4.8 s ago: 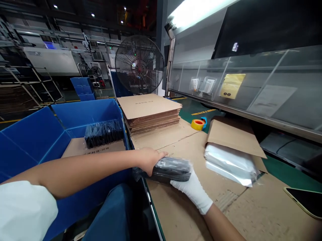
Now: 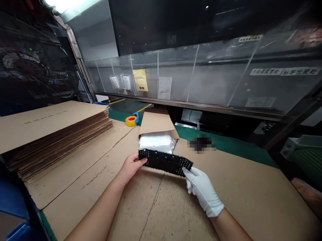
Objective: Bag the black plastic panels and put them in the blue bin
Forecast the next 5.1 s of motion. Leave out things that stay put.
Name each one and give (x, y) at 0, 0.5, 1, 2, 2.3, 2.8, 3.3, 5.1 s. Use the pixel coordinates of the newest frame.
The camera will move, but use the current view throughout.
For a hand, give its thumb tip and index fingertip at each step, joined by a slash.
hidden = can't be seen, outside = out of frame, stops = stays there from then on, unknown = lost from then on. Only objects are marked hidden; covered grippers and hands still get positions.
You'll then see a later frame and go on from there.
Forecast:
black perforated plastic panel: (166, 163) (167, 160) (166, 161) (158, 176) (158, 175) (159, 176) (191, 148) (184, 220)
left hand: (147, 159)/(147, 156) (148, 162)/(148, 150) (144, 159)/(146, 151) (140, 154)/(141, 153) (139, 154)/(142, 153) (143, 159)/(146, 155) (144, 160)/(148, 153) (154, 171)/(156, 175)
right hand: (182, 168)/(183, 175) (188, 170)/(188, 164) (188, 168)/(188, 164) (178, 176)/(178, 172) (179, 174)/(179, 170) (178, 176)/(179, 172) (193, 167)/(192, 161) (212, 233)/(204, 208)

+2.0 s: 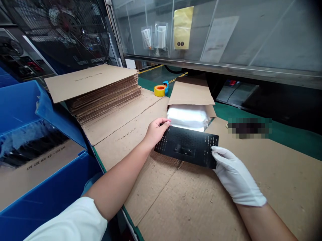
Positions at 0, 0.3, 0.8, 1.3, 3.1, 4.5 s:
black perforated plastic panel: (187, 147) (187, 146) (188, 147) (240, 127) (210, 192) (205, 193)
left hand: (170, 122)/(171, 122) (170, 121)/(173, 121) (173, 127)/(176, 124) (172, 129)/(177, 124) (182, 142)/(183, 146) (176, 141)/(183, 144)
right hand: (213, 153)/(213, 149) (214, 151)/(214, 148) (213, 153)/(213, 149) (237, 149)/(235, 143) (250, 217)/(240, 191) (259, 220)/(246, 192)

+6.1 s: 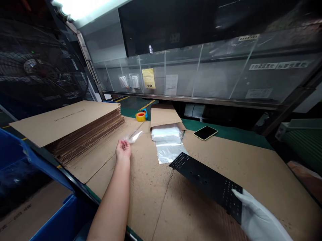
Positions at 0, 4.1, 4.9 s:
black perforated plastic panel: (206, 182) hidden outside

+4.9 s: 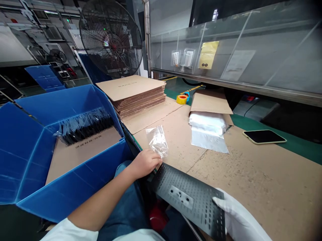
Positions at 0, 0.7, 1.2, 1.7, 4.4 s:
black perforated plastic panel: (187, 198) (190, 186) (188, 188) (185, 165) (207, 143)
clear plastic bag: (157, 142) (155, 143) (156, 145) (149, 145) (205, 142)
left hand: (161, 161)/(162, 163) (158, 165)/(169, 164) (158, 166)/(171, 165) (159, 168)/(172, 166) (197, 165)/(194, 168)
right hand: (212, 196)/(201, 187) (213, 187)/(206, 178) (214, 188)/(204, 178) (204, 170)/(198, 162) (208, 167)/(208, 162)

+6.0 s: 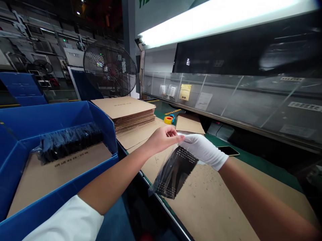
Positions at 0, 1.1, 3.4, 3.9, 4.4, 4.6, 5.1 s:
black perforated plastic panel: (175, 173) (167, 181) (137, 134) stops
clear plastic bag: (173, 171) (166, 180) (138, 135) stops
black perforated plastic panel: hidden hidden hidden hidden (321, 149) (223, 145) (200, 148)
left hand: (184, 139)/(176, 139) (180, 157)/(174, 160) (159, 174)/(161, 170) unknown
right hand: (177, 142)/(182, 146) (187, 145)/(183, 131) (272, 143)/(271, 145) unknown

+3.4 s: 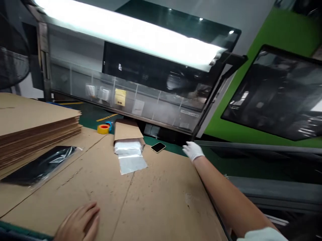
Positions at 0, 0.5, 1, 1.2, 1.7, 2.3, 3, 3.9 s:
black perforated plastic panel: hidden hidden (196, 138) (159, 151) (142, 157) (144, 162) (139, 163) (133, 170)

